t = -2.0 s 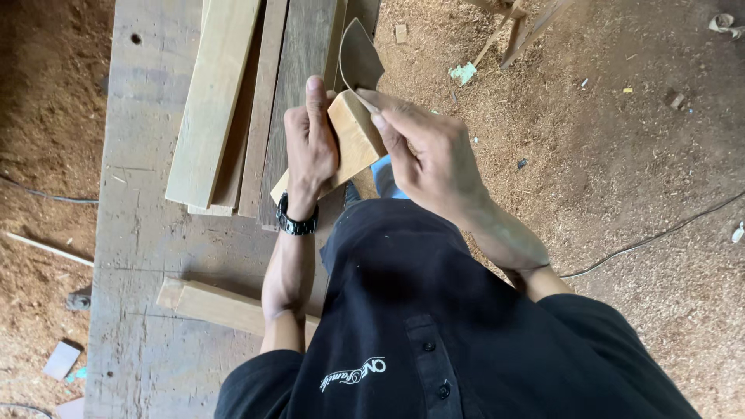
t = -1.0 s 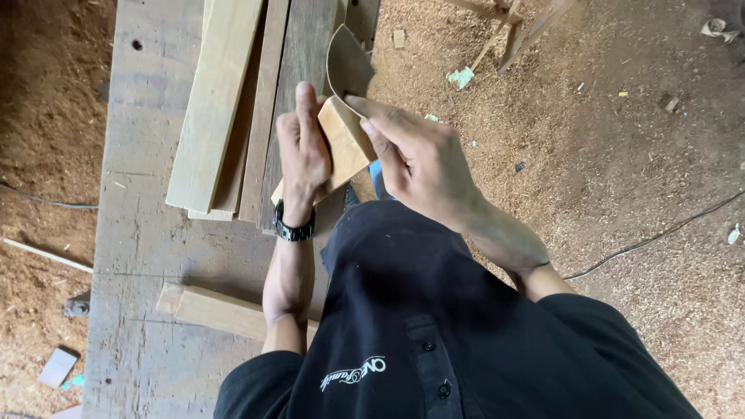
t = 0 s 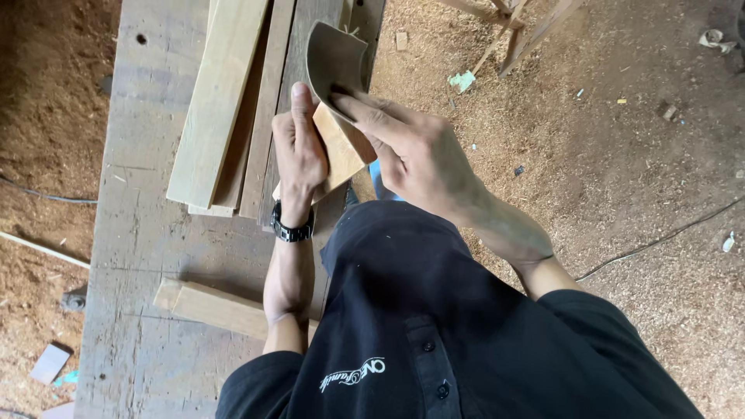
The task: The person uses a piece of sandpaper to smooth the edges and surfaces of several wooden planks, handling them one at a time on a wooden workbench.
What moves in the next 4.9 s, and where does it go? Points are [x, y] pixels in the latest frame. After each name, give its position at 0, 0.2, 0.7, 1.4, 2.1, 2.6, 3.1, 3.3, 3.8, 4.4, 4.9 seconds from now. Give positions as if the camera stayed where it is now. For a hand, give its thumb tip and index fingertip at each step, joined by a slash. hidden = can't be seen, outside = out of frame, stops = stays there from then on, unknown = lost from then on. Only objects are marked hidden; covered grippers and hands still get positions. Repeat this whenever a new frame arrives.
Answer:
light yellow wooden plank: [340, 154] [318, 172] [334, 173] [343, 167] [339, 166] [336, 160] [336, 138] [334, 128] [348, 129] [296, 148] [374, 133]
dark sandpaper piece: [334, 68] [334, 115] [328, 98] [335, 93] [341, 97] [352, 100] [378, 127] [425, 107] [458, 89] [412, 146] [404, 128]
left hand: [294, 99]/[335, 117] [274, 97]/[308, 140] [308, 119]/[320, 130] [304, 110]/[323, 137] [298, 108]/[332, 127] [295, 99]/[326, 129] [295, 97]/[324, 113] [280, 96]/[305, 117] [300, 92]/[329, 112] [293, 110]/[280, 78] [380, 110]/[367, 87]
right hand: [371, 134]/[343, 115] [378, 157]/[348, 146] [378, 146]/[343, 140] [382, 134]/[357, 122] [376, 140]/[351, 124] [380, 151]/[363, 135] [360, 156]/[363, 139] [438, 145]/[443, 127] [436, 139]/[438, 133] [414, 145]/[415, 146] [408, 125]/[403, 121]

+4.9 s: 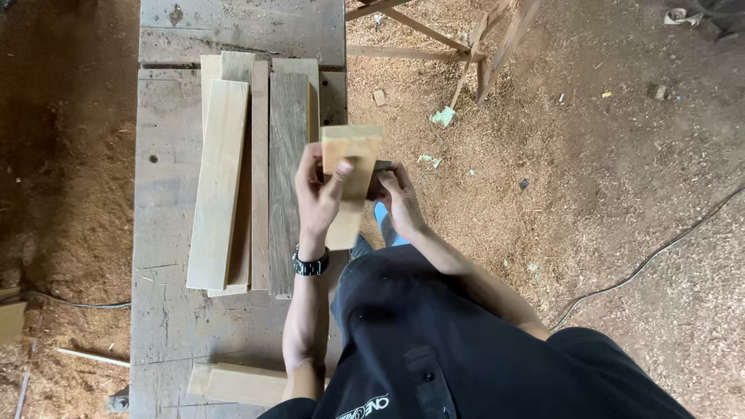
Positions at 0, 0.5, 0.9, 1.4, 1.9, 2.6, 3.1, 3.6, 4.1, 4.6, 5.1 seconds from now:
light yellow wooden plank: [349, 184] [333, 148] [335, 138] [338, 193] [324, 225] [310, 218] [316, 199] [314, 183] [287, 175] [289, 194] [290, 191]
dark sandpaper piece: [382, 177] [368, 145] [360, 123] [337, 187] [320, 213] [311, 213] [337, 149] [328, 164] [294, 192] [293, 144] [297, 138]
left hand: [349, 164]/[338, 149] [305, 126]/[282, 104] [347, 196]/[339, 186] [342, 233]/[335, 233] [327, 258]/[322, 256] [254, 292]/[294, 251] [279, 259]/[299, 223] [308, 237]/[298, 212] [295, 248]/[277, 228] [305, 261]/[289, 245] [309, 259]/[292, 243]
right hand: [385, 174]/[380, 171] [364, 156]/[367, 148] [353, 125]/[354, 129] [343, 211]/[330, 208] [325, 237]/[315, 228] [318, 237]/[300, 230] [340, 163]/[332, 157] [343, 181]/[328, 176] [316, 209]/[296, 204] [298, 159]/[294, 165] [304, 150]/[294, 154]

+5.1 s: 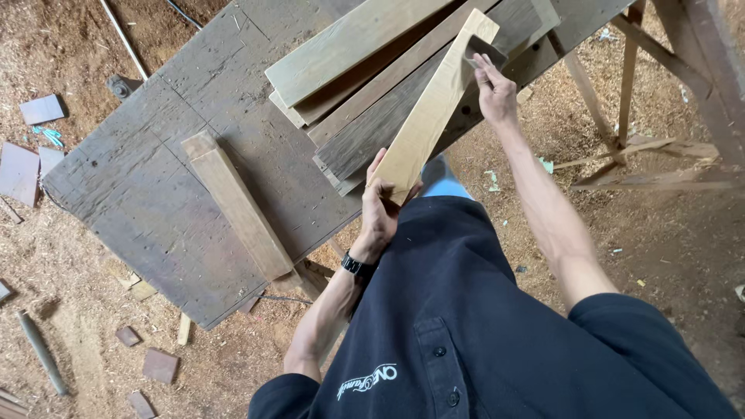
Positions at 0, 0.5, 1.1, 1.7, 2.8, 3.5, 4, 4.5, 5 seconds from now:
light yellow wooden plank: [435, 109] [425, 109] [417, 119] [402, 111] [410, 110] [433, 114] [437, 109] [434, 112] [439, 101]
dark sandpaper piece: [483, 56] [481, 27] [465, 42] [380, 116] [378, 120] [484, 31] [454, 44] [423, 72] [406, 92]
left hand: [389, 183]/[384, 149] [361, 171]/[366, 158] [331, 195]/[363, 163] [308, 185]/[340, 157] [358, 164]/[352, 143] [379, 180]/[369, 155] [383, 182]/[372, 158] [388, 178]/[373, 150] [391, 175]/[375, 143]
right hand: [473, 73]/[462, 65] [478, 44]/[467, 34] [466, 59]/[454, 62] [403, 144]/[380, 131] [395, 140]/[381, 137] [487, 46]/[473, 46] [461, 64]/[448, 61] [444, 91]/[425, 96] [428, 114]/[413, 115]

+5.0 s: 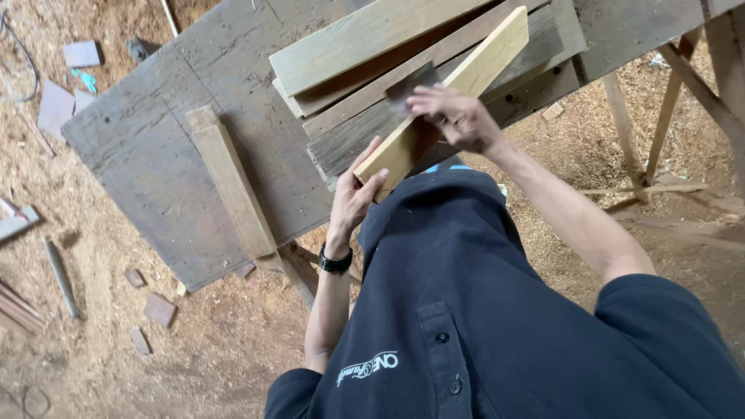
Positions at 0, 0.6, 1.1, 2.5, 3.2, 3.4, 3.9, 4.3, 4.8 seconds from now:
light yellow wooden plank: [442, 102] [390, 121] [417, 92] [384, 111] [375, 118] [371, 125] [373, 126] [369, 130] [365, 137]
dark sandpaper piece: [412, 90] [456, 89] hidden [477, 82] [360, 147] [363, 149] [358, 164] [357, 167] [382, 74]
left hand: [385, 173]/[373, 138] [329, 106]/[329, 80] [384, 13]/[390, 4] [380, 151]/[368, 132] [330, 175]/[363, 174] [329, 176]/[362, 177] [332, 178]/[360, 182] [331, 179]/[361, 179] [325, 177]/[357, 175]
right hand: [431, 115]/[416, 114] [470, 93]/[460, 95] [485, 119]/[461, 132] [474, 99]/[478, 96] [374, 176]/[351, 163] [389, 161]/[358, 162] [366, 193]/[358, 180] [380, 185]/[341, 183] [401, 91]/[366, 81]

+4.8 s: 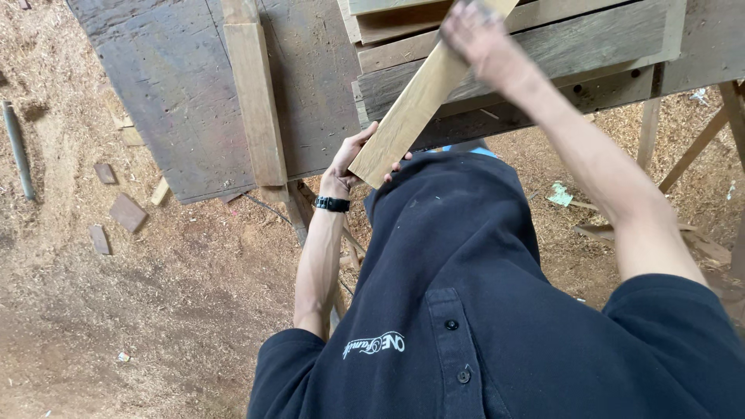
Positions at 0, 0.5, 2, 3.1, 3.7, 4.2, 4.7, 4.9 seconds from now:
light yellow wooden plank: [428, 88] [430, 78] [419, 76] [409, 80] [413, 76] [421, 69] stops
dark sandpaper piece: [466, 21] [450, 35] [426, 53] outside outside outside outside [448, 45]
left hand: [371, 121]/[404, 129] [368, 121]/[400, 131] [363, 133]/[398, 139] [366, 138]/[403, 137] [365, 140]/[403, 143] [365, 134]/[404, 139] [382, 151]/[411, 147] [372, 148]/[405, 145]
right hand: [479, 48]/[446, 24] [463, 60]/[439, 54] [447, 73]/[415, 70] outside [467, 2]/outside [478, 14]/outside outside [459, 65]/[426, 40]

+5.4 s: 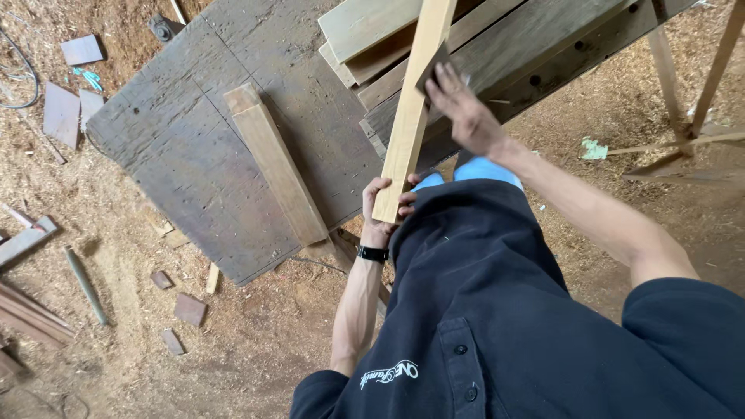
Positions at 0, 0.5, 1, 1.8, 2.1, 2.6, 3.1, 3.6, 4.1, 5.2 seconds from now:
light yellow wooden plank: [414, 99] [408, 97] [406, 104] [418, 110] [433, 100] [437, 91] [439, 69] [446, 46] [441, 46] [417, 51]
dark sandpaper piece: [439, 72] [408, 114] [412, 94] [435, 68] [425, 23] [413, 27] [430, 38] outside outside outside
left hand: [387, 181]/[414, 173] [383, 193]/[403, 183] [379, 200]/[401, 176] [403, 200]/[428, 185] [431, 191]/[449, 179] [456, 185]/[445, 162] [455, 173]/[434, 140] [444, 155]/[418, 112] [416, 148]/[400, 97] [395, 140]/[382, 89]
right hand: [455, 92]/[430, 72] [438, 117]/[394, 116] [442, 92]/[396, 95] [457, 67]/[425, 69] [456, 32]/[424, 35] [435, 30]/[410, 41] [443, 19]/[428, 28] outside outside outside

